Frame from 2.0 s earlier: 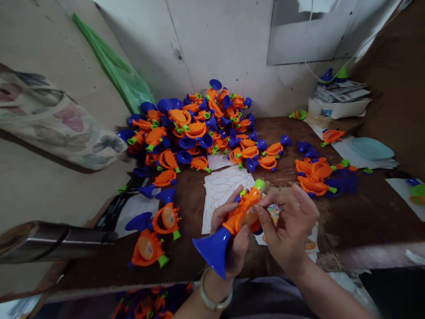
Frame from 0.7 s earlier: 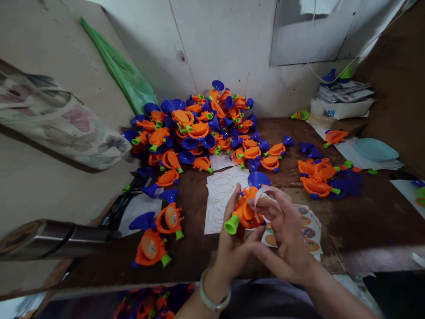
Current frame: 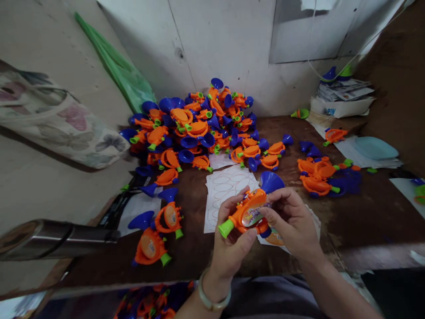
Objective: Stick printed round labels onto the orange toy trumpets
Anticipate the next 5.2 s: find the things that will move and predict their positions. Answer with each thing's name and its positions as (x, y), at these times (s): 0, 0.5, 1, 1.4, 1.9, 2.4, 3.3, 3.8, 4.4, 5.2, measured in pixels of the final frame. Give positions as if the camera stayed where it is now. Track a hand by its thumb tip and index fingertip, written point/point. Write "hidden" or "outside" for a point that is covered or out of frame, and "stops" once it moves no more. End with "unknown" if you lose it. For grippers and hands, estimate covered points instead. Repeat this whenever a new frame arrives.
orange toy trumpet: (250, 213) (249, 211) (248, 213) (245, 218) (184, 225) (148, 228) stops
nearly empty label sheet: (231, 184) (231, 184) (231, 184) (231, 184) (242, 204) (235, 231) (242, 233) (244, 231) (245, 228) (263, 206)
colourful oval label: (253, 215) (253, 213) (253, 217) (251, 218) (185, 223) (149, 226) stops
orange oval label: hidden hidden hidden hidden (252, 197) (243, 220) (257, 234) (259, 224) (260, 231) (268, 215)
colourful oval label: hidden hidden hidden hidden hidden hidden hidden (253, 244) (277, 189) (287, 185)
left hand: (255, 230)/(242, 200) (250, 224)/(242, 202) (247, 224)/(240, 208) (241, 228)/(236, 211) (177, 231)/(174, 213) (237, 196)/(232, 181) (240, 201)/(242, 196) (228, 191)/(225, 187) (233, 190)/(230, 188) (247, 178)/(241, 178)
right hand: (258, 206)/(268, 204) (258, 209)/(266, 206) (261, 202)/(262, 206) (262, 194)/(277, 177) (259, 201)/(258, 186) (257, 207)/(251, 190) (266, 219)/(255, 219) (271, 232)/(265, 251) (271, 223)/(277, 202) (280, 208)/(278, 196)

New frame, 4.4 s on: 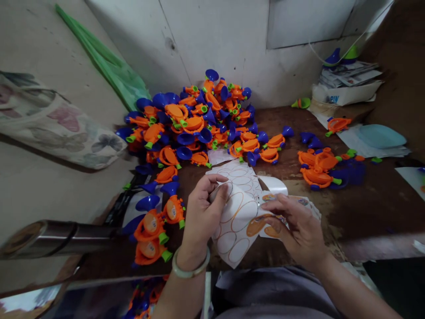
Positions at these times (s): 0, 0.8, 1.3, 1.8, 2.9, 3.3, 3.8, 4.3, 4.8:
orange toy trumpet: (200, 159) (200, 159) (200, 159) (200, 159) (198, 169) (256, 200) (269, 196) (256, 187) (267, 190)
nearly empty label sheet: (237, 226) (251, 207) (257, 205) (253, 205) (231, 181) stops
orange oval label: (256, 227) (265, 210) (267, 208) (267, 205) (278, 195) (280, 177) (283, 159) (285, 198) (275, 196)
colourful oval label: (274, 184) (285, 179) (284, 180) (280, 189) (293, 171) (283, 191) (305, 165) (332, 135) (321, 140)
left hand: (229, 186)/(227, 184) (243, 173)/(237, 174) (243, 172)/(238, 172) (242, 174)/(242, 173) (202, 160)/(198, 160) (253, 184)/(257, 185) (279, 224)/(260, 181) (258, 194)/(241, 170) (277, 210)/(254, 182)
right hand: (269, 218)/(273, 197) (278, 202)/(275, 190) (278, 199)/(277, 192) (280, 204)/(273, 199) (282, 198)/(298, 178) (259, 212)/(254, 199) (280, 179)/(319, 154) (292, 182)/(345, 143) (279, 187)/(335, 148)

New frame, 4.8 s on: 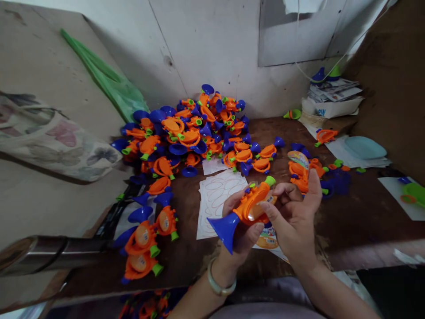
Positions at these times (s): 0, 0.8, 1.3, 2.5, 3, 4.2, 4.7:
colourful oval label: (298, 159) (300, 159) (323, 159) (271, 177) (266, 212) (257, 207) (255, 210)
left hand: (261, 225)/(242, 196) (257, 218)/(243, 197) (253, 216)/(239, 199) (264, 222)/(243, 188) (257, 224)/(249, 191) (254, 214)/(249, 194) (253, 217)/(248, 196)
right hand: (263, 202)/(310, 168) (264, 202)/(309, 170) (270, 200)/(321, 180) (250, 229)/(282, 182) (268, 196)/(273, 197) (264, 196)/(263, 195) (263, 195)/(260, 193)

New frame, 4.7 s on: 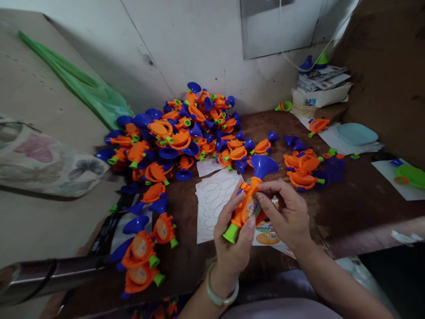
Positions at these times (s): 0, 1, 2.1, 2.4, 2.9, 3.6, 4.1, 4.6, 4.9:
orange toy trumpet: (246, 204) (112, 285) hidden hidden hidden hidden hidden hidden hidden
sheet of printed oval labels: (269, 231) (269, 231) (271, 235) (276, 225) (278, 227) (278, 235) (261, 252) (257, 247) (253, 263)
colourful oval label: (252, 209) (109, 286) hidden hidden hidden hidden hidden hidden hidden
left hand: (250, 217)/(243, 196) (83, 279)/(90, 274) (185, 293)/(187, 280) (240, 260)/(244, 241) (258, 238)/(255, 220) (243, 227)/(245, 217) (247, 233)/(240, 213) (241, 242)/(245, 236) (251, 248)/(259, 250)
right hand: (258, 193)/(256, 190) (182, 239)/(180, 208) (263, 243)/(255, 231) (278, 236)/(268, 229) (282, 237)/(268, 230) (287, 225)/(274, 225) (284, 233)/(277, 215) (286, 231)/(275, 233) (264, 244)/(258, 236)

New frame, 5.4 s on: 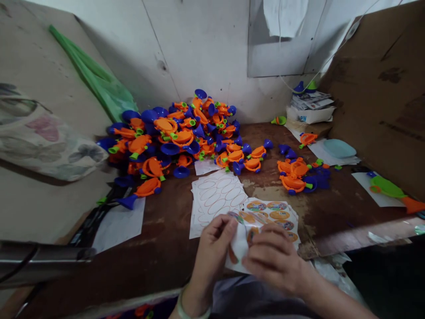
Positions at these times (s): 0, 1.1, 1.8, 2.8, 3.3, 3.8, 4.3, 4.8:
orange toy trumpet: (252, 165) (252, 165) (252, 164) (234, 205) (241, 206) stops
sheet of printed oval labels: (240, 241) (244, 214) (242, 182) stops
orange oval label: hidden (247, 228) (256, 236) (258, 173) (254, 201) (253, 207) (253, 206) (250, 211)
colourful oval label: hidden hidden hidden (293, 170) (279, 162) (275, 164) (273, 166) (284, 162)
left hand: (237, 218)/(236, 227) (245, 211)/(237, 219) (242, 165)/(238, 163) (229, 200)/(227, 191) (253, 239)/(241, 204) (253, 221)/(244, 212) (250, 215)/(245, 211) (245, 220)/(243, 214)
right hand: (252, 269)/(242, 274) (255, 217)/(247, 210) (266, 234)/(276, 210) (260, 201)/(294, 177) (249, 207)/(282, 172) (248, 211)/(280, 175) (247, 210)/(277, 174) (256, 200)/(287, 174)

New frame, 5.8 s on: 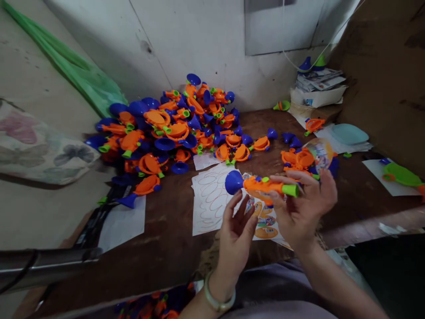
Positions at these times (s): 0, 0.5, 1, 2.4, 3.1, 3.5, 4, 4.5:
orange toy trumpet: (263, 188) (242, 206) (240, 202) (238, 199) (236, 201) (237, 203) (169, 218) (155, 225)
sheet of printed oval labels: (249, 202) (249, 202) (249, 202) (249, 202) (249, 202) (249, 202) (245, 197) (241, 192)
colourful oval label: (321, 154) (248, 211) (249, 206) (249, 202) (241, 207) (239, 207) (169, 215) (154, 223)
left hand: (257, 216)/(244, 193) (251, 225)/(237, 191) (251, 221)/(238, 191) (245, 214)/(237, 191) (243, 217)/(236, 197) (235, 212)/(229, 193) (162, 215)/(156, 215) (212, 220)/(213, 203)
right hand: (266, 195)/(295, 172) (254, 202)/(264, 198) (249, 209)/(263, 197) (248, 207)/(260, 195) (249, 197)/(254, 195) (249, 186)/(269, 160) (259, 197)/(258, 179) (259, 183)/(263, 172)

